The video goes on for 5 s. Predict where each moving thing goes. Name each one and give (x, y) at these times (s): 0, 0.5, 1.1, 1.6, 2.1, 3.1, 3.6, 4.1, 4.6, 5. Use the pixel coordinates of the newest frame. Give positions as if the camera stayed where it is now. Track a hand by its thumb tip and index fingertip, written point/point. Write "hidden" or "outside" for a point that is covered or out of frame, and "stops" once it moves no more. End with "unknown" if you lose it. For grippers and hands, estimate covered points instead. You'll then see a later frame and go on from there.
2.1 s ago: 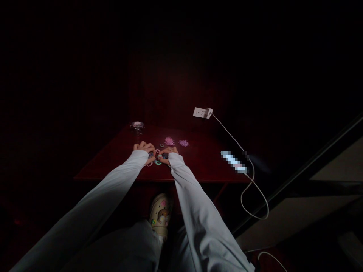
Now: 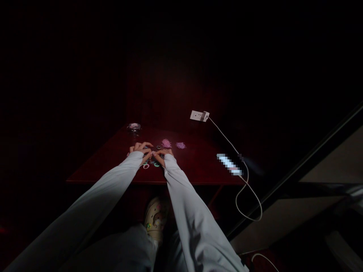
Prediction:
left hand: (151, 152)/(151, 156) (151, 151)/(151, 156) (151, 153)/(150, 156) (152, 152)/(152, 155) (153, 153)/(153, 156) (138, 144)/(139, 146) (139, 142)/(143, 144) (146, 140)/(150, 146) (143, 143)/(148, 147) (147, 149)/(148, 151)
right hand: (153, 154)/(153, 155) (153, 153)/(153, 155) (171, 148)/(171, 151) (158, 150)/(156, 153) (156, 150)/(154, 155) (155, 148)/(155, 146) (164, 145)/(159, 142) (146, 162)/(149, 150) (157, 152)/(156, 150) (152, 159)/(153, 158)

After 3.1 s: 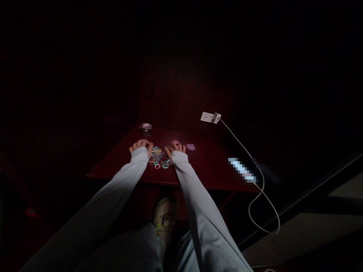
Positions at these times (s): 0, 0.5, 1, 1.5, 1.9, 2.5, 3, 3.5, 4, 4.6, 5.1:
purple hair tie: hidden hidden hidden hidden (165, 158) (166, 156) (166, 153) (165, 154) (178, 150) hidden hidden
left hand: (150, 144)/(151, 146) (151, 142)/(154, 144) (157, 141)/(161, 147) (155, 143)/(160, 147) (158, 149)/(159, 151) (163, 154)/(164, 155) (162, 154)/(163, 157) (162, 154)/(163, 156) (163, 155)/(163, 157) (154, 142)/(157, 148) (148, 138)/(154, 147)
right hand: (165, 149)/(166, 146) (175, 146)/(169, 143) (157, 162)/(160, 150) (167, 153)/(167, 150) (162, 159)/(164, 159) (163, 153)/(166, 157) (165, 152)/(166, 154) (164, 153)/(165, 157) (177, 149)/(176, 151) (185, 146)/(184, 148) (154, 158)/(152, 156)

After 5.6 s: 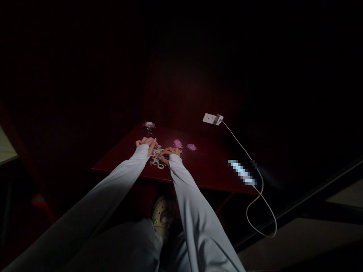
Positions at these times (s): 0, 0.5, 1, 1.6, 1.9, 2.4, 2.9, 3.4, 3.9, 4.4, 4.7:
purple hair tie: (159, 155) (163, 151) (165, 151) (169, 150) (165, 150) hidden hidden hidden hidden hidden hidden
left hand: (155, 139)/(157, 148) (161, 150)/(161, 153) (158, 147)/(159, 149) (159, 147)/(159, 150) (161, 149)/(160, 151) (160, 146)/(159, 151) (158, 144)/(160, 150) (159, 146)/(159, 150) (160, 146)/(159, 151) (163, 151)/(162, 153) (163, 152)/(162, 155)
right hand: (157, 156)/(157, 156) (161, 150)/(161, 152) (164, 149)/(164, 150) (167, 148)/(165, 151) (163, 149)/(163, 152) (183, 147)/(183, 149) (180, 146)/(178, 148) (161, 158)/(160, 157) (160, 155)/(161, 156) (162, 153)/(163, 153) (162, 153)/(164, 153)

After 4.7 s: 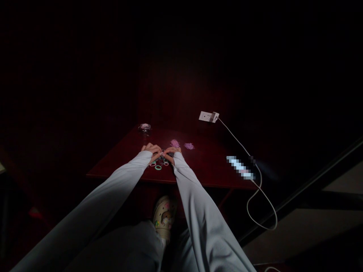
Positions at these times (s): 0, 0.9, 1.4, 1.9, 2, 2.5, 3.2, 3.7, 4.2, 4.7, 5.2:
purple hair tie: (162, 154) (162, 153) (162, 152) (165, 149) (172, 147) hidden hidden hidden hidden hidden hidden
purple hair tie: hidden hidden hidden hidden hidden hidden hidden (162, 152) (162, 152) (180, 147) hidden
right hand: (160, 153)/(162, 154) (161, 154)/(162, 155) (161, 153)/(161, 154) (165, 149)/(164, 152) (171, 147)/(171, 148) (181, 148)/(180, 151) (183, 147)/(180, 149) (161, 151)/(162, 153) (161, 152)/(162, 154) (180, 148)/(180, 149) (180, 149)/(180, 150)

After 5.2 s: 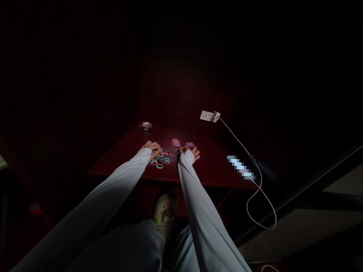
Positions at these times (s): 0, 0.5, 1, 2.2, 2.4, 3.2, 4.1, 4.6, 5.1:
purple hair tie: hidden hidden hidden hidden hidden (173, 159) (173, 152) (167, 152) (188, 145)
left hand: (160, 149)/(160, 152) (161, 150)/(160, 152) (160, 150)/(161, 152) (160, 149)/(160, 152) (158, 146)/(158, 149) (146, 136)/(146, 148) (162, 150)/(162, 153) (165, 152)/(166, 154) (161, 149)/(161, 151)
right hand: (181, 149)/(181, 149) (181, 146)/(179, 147) (162, 152)/(162, 151) (181, 149)/(180, 151) (176, 148)/(175, 150) (174, 158)/(174, 158) (172, 152)/(174, 156) (164, 152)/(167, 155) (186, 144)/(184, 144)

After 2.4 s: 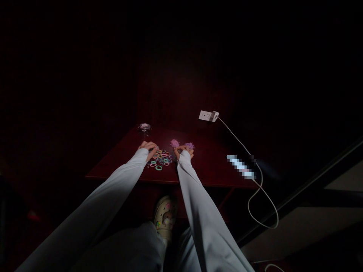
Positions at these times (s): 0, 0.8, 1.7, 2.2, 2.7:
purple hair tie: hidden (173, 160) (172, 153) (166, 153) (187, 145)
left hand: (157, 147)/(158, 151) (145, 138)/(145, 150) (162, 151)/(161, 155) (165, 153)/(165, 155) (160, 151)/(160, 152)
right hand: (175, 149)/(174, 151) (173, 159)/(173, 159) (171, 153)/(173, 157) (163, 154)/(166, 156) (185, 145)/(184, 144)

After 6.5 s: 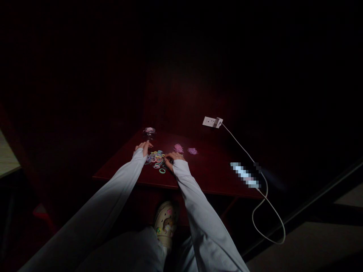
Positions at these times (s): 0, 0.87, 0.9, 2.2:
left hand: (147, 141)/(152, 147) (161, 156)/(162, 157) (161, 156)/(162, 156) (154, 148)/(156, 149)

